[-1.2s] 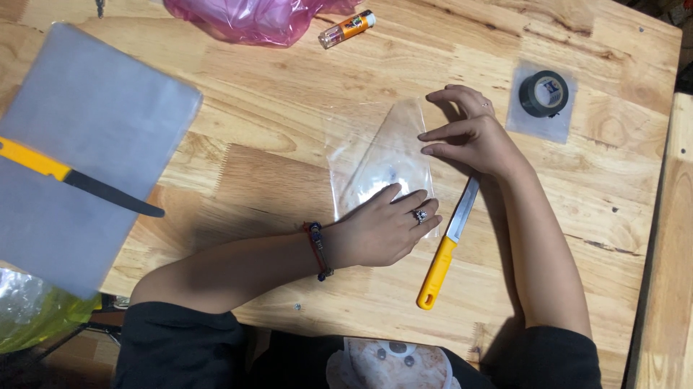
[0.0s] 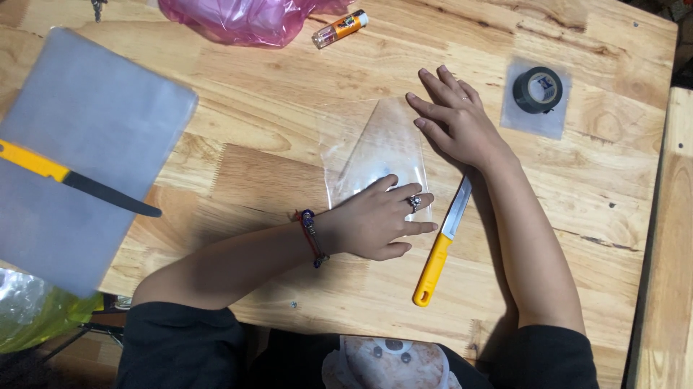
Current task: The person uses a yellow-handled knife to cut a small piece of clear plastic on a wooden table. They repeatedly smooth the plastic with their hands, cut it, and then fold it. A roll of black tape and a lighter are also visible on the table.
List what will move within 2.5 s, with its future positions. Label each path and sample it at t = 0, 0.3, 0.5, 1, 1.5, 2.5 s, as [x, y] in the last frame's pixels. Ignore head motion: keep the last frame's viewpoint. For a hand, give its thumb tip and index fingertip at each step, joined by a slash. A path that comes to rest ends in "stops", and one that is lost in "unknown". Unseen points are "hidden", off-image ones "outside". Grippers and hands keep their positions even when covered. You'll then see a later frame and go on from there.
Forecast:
left hand: [410, 249]/[432, 227] [416, 250]/[432, 226] [418, 244]/[436, 224] [409, 160]/[420, 152] [408, 166]/[424, 134] [407, 173]/[424, 130]
right hand: [420, 122]/[408, 98] [420, 133]/[408, 99] [420, 142]/[407, 99] [419, 143]/[407, 99] [420, 142]/[408, 99] [426, 220]/[424, 166]

